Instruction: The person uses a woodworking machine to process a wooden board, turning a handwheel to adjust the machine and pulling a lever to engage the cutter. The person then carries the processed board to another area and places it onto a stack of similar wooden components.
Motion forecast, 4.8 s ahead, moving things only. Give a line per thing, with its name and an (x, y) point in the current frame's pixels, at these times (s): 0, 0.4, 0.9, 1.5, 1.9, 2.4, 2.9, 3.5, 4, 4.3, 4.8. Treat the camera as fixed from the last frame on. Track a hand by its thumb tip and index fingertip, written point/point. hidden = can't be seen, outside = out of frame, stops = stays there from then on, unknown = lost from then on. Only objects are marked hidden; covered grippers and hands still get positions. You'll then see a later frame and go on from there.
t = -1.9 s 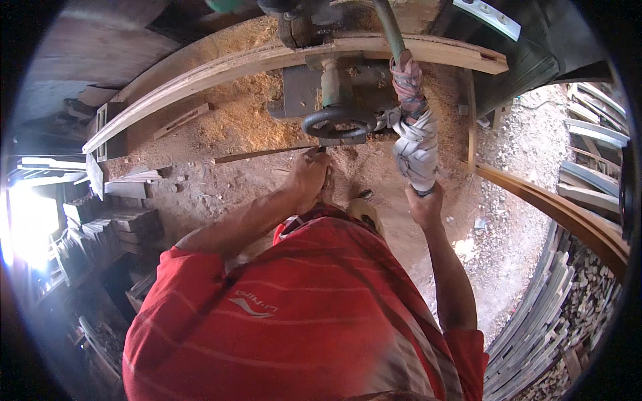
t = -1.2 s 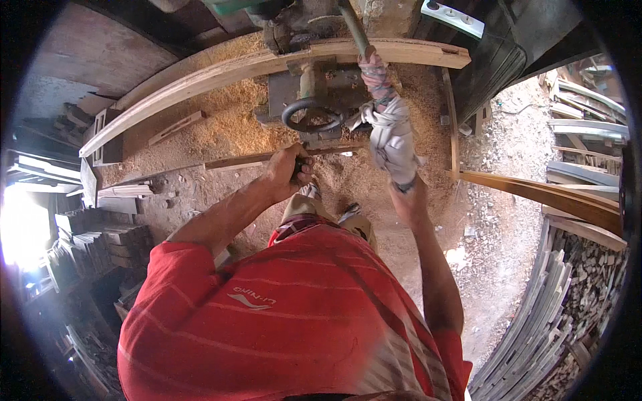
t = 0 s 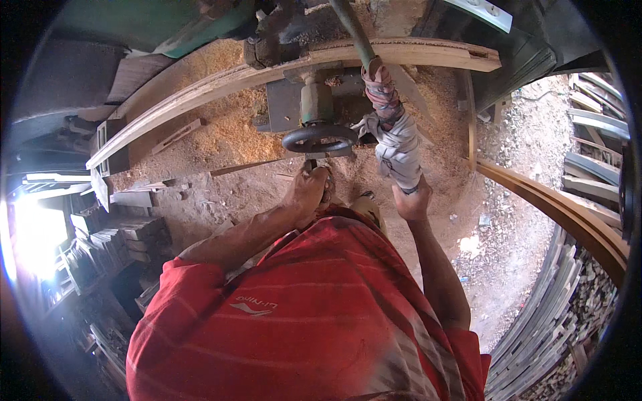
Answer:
cloth-wrapped machine lever: (393, 130) (401, 117) (511, 191) (419, 140) (395, 130) (381, 120) (384, 119) (414, 145) (384, 121) (399, 137) (396, 138)
metal lever with black knob: (310, 166) (322, 169) (336, 146) (335, 150) (319, 164) (313, 162) (315, 160) (317, 172) (314, 164) (315, 173) (305, 177)
left hand: (325, 170)/(324, 173) (323, 150)/(322, 158) (347, 140)/(345, 146) (341, 148)/(322, 146) (334, 162)/(329, 159) (328, 161)/(327, 161) (333, 159)/(330, 159) (327, 155)/(325, 163) (330, 175)/(323, 178) (325, 180)/(319, 178) (312, 185)/(310, 184)
right hand: (393, 180)/(406, 170) (402, 181)/(416, 168) (496, 334)/(535, 291) (411, 214)/(416, 219) (393, 188)/(404, 175) (388, 170)/(401, 161) (391, 173)/(403, 157) (419, 237)/(428, 220) (388, 171)/(398, 159) (402, 213)/(414, 193) (401, 206)/(415, 186)

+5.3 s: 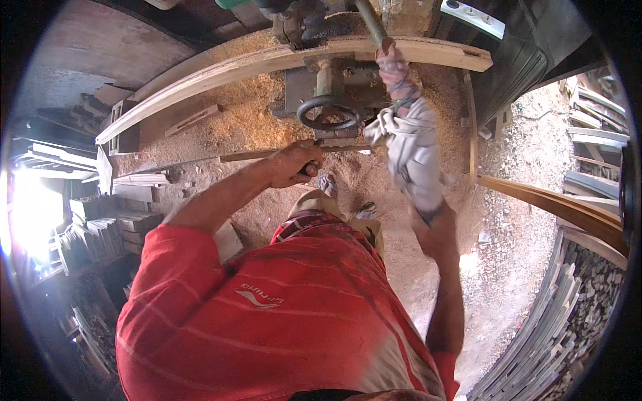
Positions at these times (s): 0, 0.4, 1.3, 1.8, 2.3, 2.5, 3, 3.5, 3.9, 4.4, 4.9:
cloth-wrapped machine lever: (409, 132) (415, 139) (443, 150) (413, 116) (443, 136) (465, 138) (419, 140) (391, 126) (398, 106) hidden hidden
metal lever with black knob: (313, 158) (304, 156) (303, 153) (306, 154) (306, 149) (304, 152) (297, 154) (293, 159) (304, 140) (300, 148) (268, 166)
left hand: (321, 160)/(319, 157) (306, 167)/(310, 160) (294, 176)/(292, 173) (307, 174)/(298, 173) (296, 169)/(295, 165) (292, 165)/(289, 168) (288, 160)/(288, 166) (287, 163)/(286, 169) (289, 143)/(281, 153) (294, 152)/(294, 143) (314, 127)/(311, 122)
right hand: (412, 210)/(426, 190) (418, 219)/(436, 197) (437, 237)/(451, 218) (407, 166)/(416, 156) (439, 242)/(453, 223) (463, 270)/(482, 243) (417, 211)/(430, 195) (396, 173)/(405, 159) (402, 169)/(415, 157) unknown

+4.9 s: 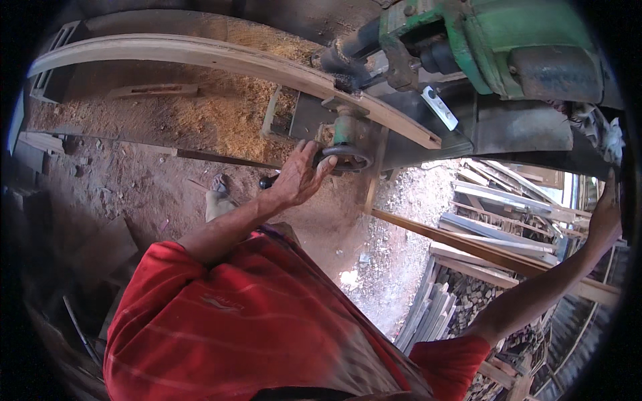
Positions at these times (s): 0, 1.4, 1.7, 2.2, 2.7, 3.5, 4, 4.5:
black machine handwheel: (343, 158) (343, 157) (342, 156) (321, 150) (345, 147) (364, 173) (335, 153) (366, 166)
left hand: (332, 162)/(319, 152) (330, 144)/(316, 143) (339, 150)/(331, 145) (295, 140)/(296, 141) (353, 161)/(346, 142) (366, 184)/(368, 152) (332, 162)/(313, 126) (369, 167)/(358, 124)
right hand: (606, 183)/(618, 180) (351, 159)/(356, 148) (339, 158)/(346, 149) (479, 97)/(476, 82) (527, 62)/(503, 34) (547, 73)/(537, 50) (356, 186)/(361, 182) (312, 243)/(312, 249)

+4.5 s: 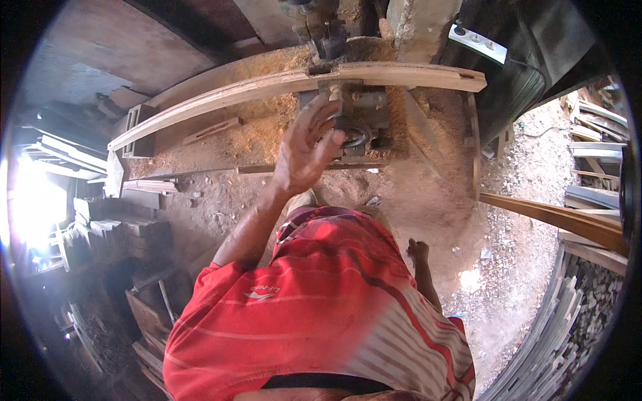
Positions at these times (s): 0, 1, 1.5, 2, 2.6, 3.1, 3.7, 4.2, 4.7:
long grooved wooden board: (281, 83) (281, 83) (266, 98) (233, 106) (216, 111) (186, 135) (189, 141) (213, 160) (214, 163)
left hand: (340, 133)/(322, 97) (354, 204)/(396, 160) (266, 98)/(267, 73) (194, 116)/(194, 102) (168, 126)/(168, 112) (154, 145)/(146, 130) (139, 153)/(149, 135) (153, 172)/(163, 147) (160, 175)/(174, 155)
right hand: (407, 239)/(409, 245) (354, 206)/(359, 207) (345, 229)/(346, 234) (370, 196)/(379, 194) (276, 103)/(270, 70) (265, 127)/(251, 101) (264, 201)/(280, 163) (300, 212)/(296, 193) (297, 225)/(303, 210)

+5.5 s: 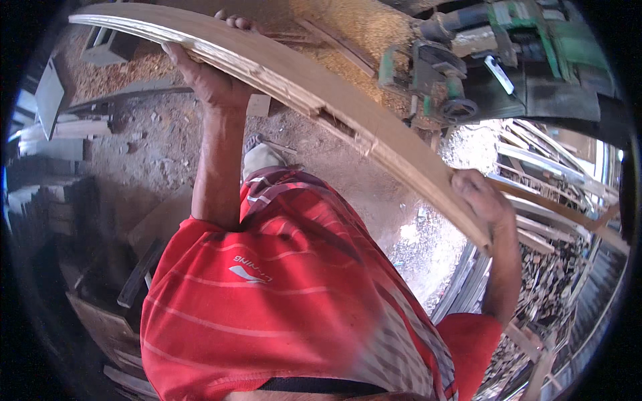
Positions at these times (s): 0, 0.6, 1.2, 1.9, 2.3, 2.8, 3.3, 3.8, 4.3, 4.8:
long grooved wooden board: (281, 75) (268, 26) outside (276, 47) (317, 69) (460, 181) (502, 249) (506, 229) (521, 264) (537, 255)
left hand: (157, 56)/(220, 16) (152, 23)/outside (145, 2)/outside (141, 26)/outside outside outside/(407, 16) (539, 166)/(529, 152) (524, 246)/(551, 215) (531, 276)/(543, 243) (531, 265)/(544, 247)
right hand: (451, 183)/(451, 173) (488, 216)/(505, 159) (529, 215)/(544, 172) (458, 203)/(472, 170) (442, 212)/(456, 201) (463, 259)/(482, 256) (477, 280)/(492, 286) (440, 257)/(447, 263) (320, 245)/(308, 250) (410, 267)/(406, 269)

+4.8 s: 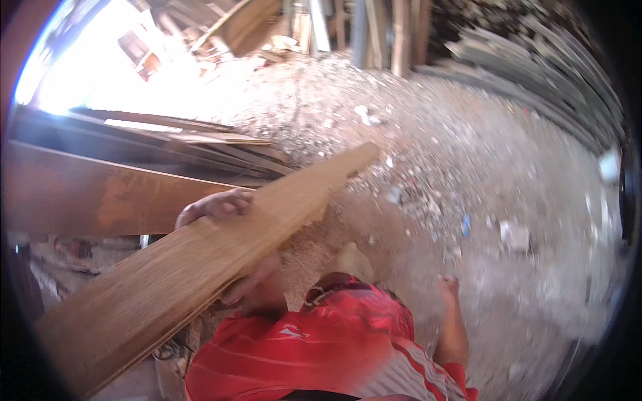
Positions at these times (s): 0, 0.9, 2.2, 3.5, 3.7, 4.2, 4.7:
long grooved wooden board: (211, 251) (256, 38) (242, 33) (202, 40) (195, 42) (180, 47) (170, 56)
left hand: (223, 312)/(181, 212) (265, 36)/(241, 39) (218, 35)/(222, 36) (196, 52)/(200, 53) (188, 54)/(192, 54) (173, 56)/(176, 56) (163, 62)/(165, 63)
right hand: (439, 277)/(443, 280) (423, 177)/(428, 181) (253, 22)/(255, 28) (203, 32)/(203, 32) (195, 35)/(196, 35) (181, 41)/(183, 42) (173, 51)/(174, 51)

